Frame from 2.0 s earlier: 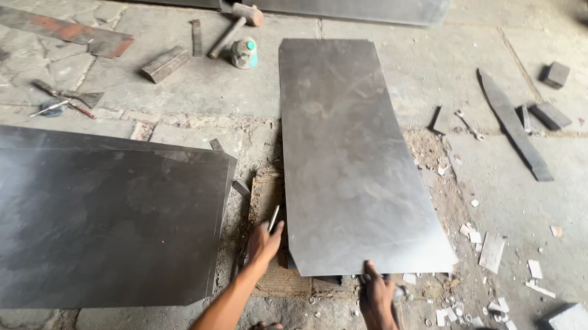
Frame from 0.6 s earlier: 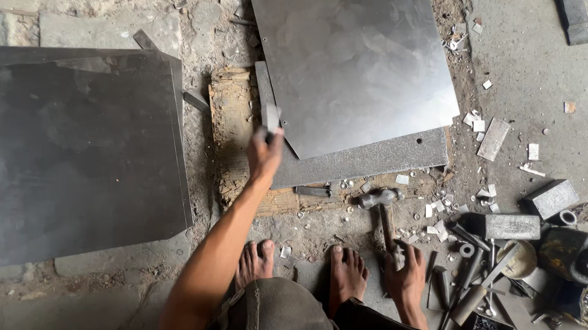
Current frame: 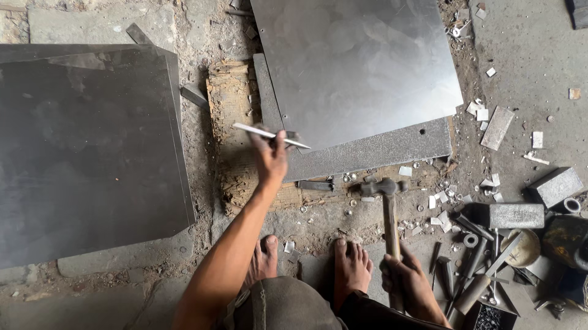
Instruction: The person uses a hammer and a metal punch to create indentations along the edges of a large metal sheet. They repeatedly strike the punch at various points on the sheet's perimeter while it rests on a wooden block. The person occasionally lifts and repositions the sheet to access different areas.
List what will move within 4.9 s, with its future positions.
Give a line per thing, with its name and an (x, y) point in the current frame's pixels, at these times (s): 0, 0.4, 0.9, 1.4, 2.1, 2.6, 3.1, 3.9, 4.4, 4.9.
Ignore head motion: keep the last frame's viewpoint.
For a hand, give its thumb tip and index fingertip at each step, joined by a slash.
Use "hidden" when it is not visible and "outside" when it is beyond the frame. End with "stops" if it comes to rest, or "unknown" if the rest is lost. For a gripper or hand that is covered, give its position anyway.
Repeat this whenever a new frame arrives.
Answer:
grey metal sheet with notched corners: (349, 46) (349, 46) (349, 46) (349, 46) (349, 46) (343, 49) (319, 59) (316, 54) stops
ball-peen hammer with wooden handle: (391, 229) (512, 213) (384, 168) (414, 198) (340, 183) (380, 207) (378, 209) (381, 212) (517, 202) (403, 182)
thin steel punch: (271, 136) (323, 144) (320, 138) (333, 147) (271, 132) (270, 151) (227, 151) (266, 141) (329, 141) (326, 141)
left hand: (281, 129)/(265, 120) (314, 143)/(332, 138) (310, 141)/(331, 133) (318, 151)/(327, 143) (278, 133)/(274, 122) (278, 150)/(270, 144) (242, 148)/(241, 152) (266, 135)/(238, 127) (316, 140)/(329, 139) (311, 143)/(333, 132)
right hand: (390, 257)/(387, 238) (470, 249)/(482, 237) (408, 221)/(414, 186) (413, 235)/(429, 204) (348, 210)/(356, 183) (379, 234)/(389, 221) (378, 236)/(392, 220) (382, 241)/(392, 223) (464, 244)/(479, 219) (414, 227)/(424, 202)

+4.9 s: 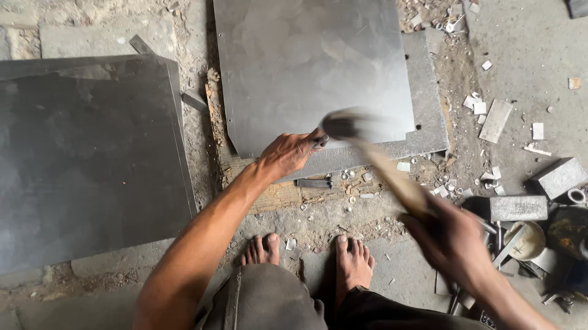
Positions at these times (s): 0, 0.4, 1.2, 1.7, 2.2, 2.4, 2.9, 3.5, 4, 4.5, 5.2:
grey metal sheet with notched corners: (311, 51) (311, 51) (311, 51) (289, 59) (263, 62) (259, 65) (259, 68) (265, 65) stops
ball-peen hammer with wooden handle: (393, 179) (391, 184) (334, 176) (355, 201) (357, 206) (357, 206) (358, 206) (393, 221) (391, 177) (388, 178) (354, 179)
thin steel punch: (319, 142) (299, 140) (259, 137) (241, 164) (197, 164) (195, 163) (189, 163) (268, 142) (319, 139) (314, 136) (293, 124)
left hand: (305, 144)/(325, 132) (325, 161)/(332, 158) (263, 134)/(260, 130) (248, 150)/(234, 158) (203, 145)/(206, 150) (202, 144)/(203, 151) (192, 138)/(200, 144) (269, 140)/(258, 132) (312, 139)/(326, 131) (307, 141)/(314, 141) (297, 127)/(293, 118)
right hand: (404, 222)/(415, 198) (396, 224)/(409, 195) (340, 200)/(346, 178) (358, 230)/(368, 214) (362, 233)/(371, 215) (361, 233)/(372, 215) (359, 232)/(370, 214) (395, 253)/(406, 232) (409, 223)/(416, 198) (410, 220)/(419, 188) (361, 205)/(368, 186)

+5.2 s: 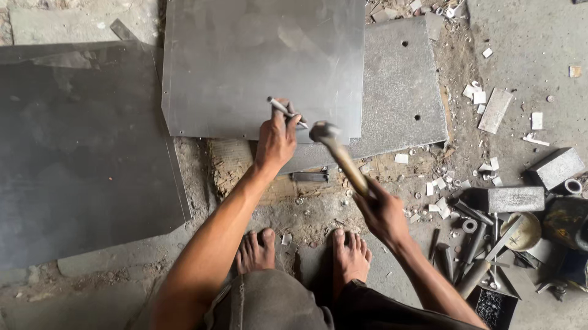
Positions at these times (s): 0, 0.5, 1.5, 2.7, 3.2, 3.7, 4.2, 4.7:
grey metal sheet with notched corners: (264, 48) (264, 48) (235, 57) (241, 41) stops
ball-peen hammer with wooden handle: (351, 171) (352, 184) (378, 185) (382, 193) (491, 197) (492, 189) (400, 186) (348, 168)
thin steel punch: (288, 113) (259, 133) (235, 147) (261, 129) (305, 119) (317, 127) (301, 160) (287, 104)
left hand: (292, 117)/(288, 107) (271, 132)/(260, 123) (251, 130)/(236, 137) (260, 122)/(239, 112) (300, 124)/(309, 123) (309, 135)/(322, 121) (310, 150)/(317, 154) (294, 110)/(289, 96)
right hand: (358, 197)/(365, 177) (355, 205)/(363, 192) (376, 209)/(388, 194) (380, 220)/(390, 204) (461, 241)/(475, 224) (419, 211)/(423, 183) (401, 226)/(414, 199) (357, 197)/(365, 179)

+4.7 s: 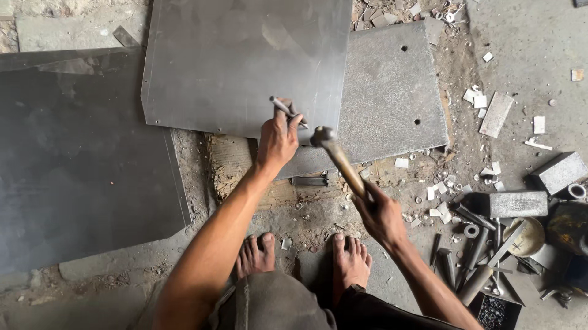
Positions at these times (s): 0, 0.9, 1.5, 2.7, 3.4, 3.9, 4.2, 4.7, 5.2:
grey metal sheet with notched corners: (248, 50) (248, 50) (246, 19) outside hidden hidden hidden hidden hidden
dark grey metal sheet with scribed lines: (78, 163) (78, 163) (78, 163) (78, 163) (78, 163) (78, 163) (78, 163) outside outside
ball-peen hammer with wooden handle: (349, 174) (336, 176) (395, 246) hidden hidden hidden hidden hidden hidden
thin steel punch: (288, 112) (283, 115) (198, 147) outside outside outside (105, 297) (147, 294) (148, 320)
left hand: (296, 117)/(291, 104) (290, 115)/(284, 105) (204, 123)/(206, 137) outside outside outside (103, 294)/(103, 283) (132, 279)/(137, 273) (141, 296)/(151, 305)
right hand: (359, 203)/(366, 185) (345, 195)/(353, 178) (394, 262)/(399, 259) (241, 202)/(237, 184) unknown

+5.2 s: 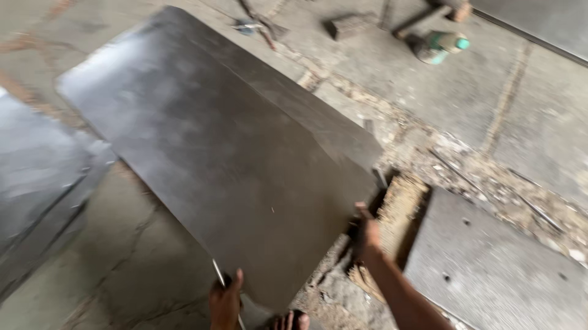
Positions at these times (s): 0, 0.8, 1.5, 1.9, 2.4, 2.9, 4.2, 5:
dark grey metal sheet with scribed lines: (225, 156) (454, 146) (490, 199) (477, 206) (447, 199) (451, 211) (538, 242) (538, 242)
thin steel punch: (228, 291) (354, 203) (345, 227) (349, 241) (343, 241) (357, 252) (451, 294) (446, 279)
left hand: (241, 270)/(237, 282) (368, 212)/(363, 210) (359, 234)/(347, 230) (364, 236)/(356, 238) (365, 225)/(350, 225) (376, 239)/(373, 240) (438, 288)/(450, 293) (442, 290)/(453, 286)
right hand: (359, 205)/(345, 215) (412, 235)/(417, 229) outside outside outside outside outside outside

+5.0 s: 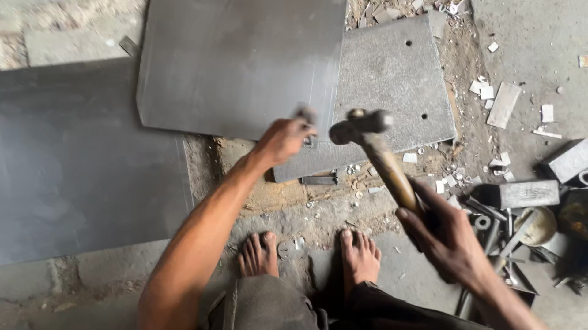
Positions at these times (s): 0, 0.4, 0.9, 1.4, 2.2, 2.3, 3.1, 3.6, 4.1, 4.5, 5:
dark grey metal sheet with scribed lines: (243, 50) (243, 50) (243, 50) (243, 50) (251, 71) (254, 66) (254, 66) (254, 66) (254, 66) (254, 66) (262, 61)
ball-peen hammer with wooden handle: (393, 179) (441, 197) (371, 182) (376, 202) (378, 202) (378, 202) (528, 247) (408, 192) (428, 201) (357, 176) (379, 211)
thin steel punch: (305, 122) (356, 128) (301, 117) (272, 127) (231, 160) (254, 145) (342, 137) (290, 133) (318, 117) (291, 111) (211, 168)
left hand: (309, 134)/(315, 124) (338, 141)/(343, 137) (306, 118)/(304, 115) (284, 130)/(275, 120) (237, 144)/(236, 151) (249, 138)/(245, 136) (321, 136)/(343, 121) (294, 143)/(300, 141) (325, 124)/(329, 113) (299, 114)/(294, 108) (215, 151)/(206, 160)
right hand: (405, 221)/(415, 186) (428, 229)/(442, 200) (368, 204)/(379, 176) (375, 221)/(387, 203) (376, 221)/(389, 203) (376, 222)/(389, 204) (408, 218)/(417, 188) (409, 229)/(420, 194) (408, 227)/(424, 201) (358, 197)/(369, 171) (376, 233)/(389, 217)

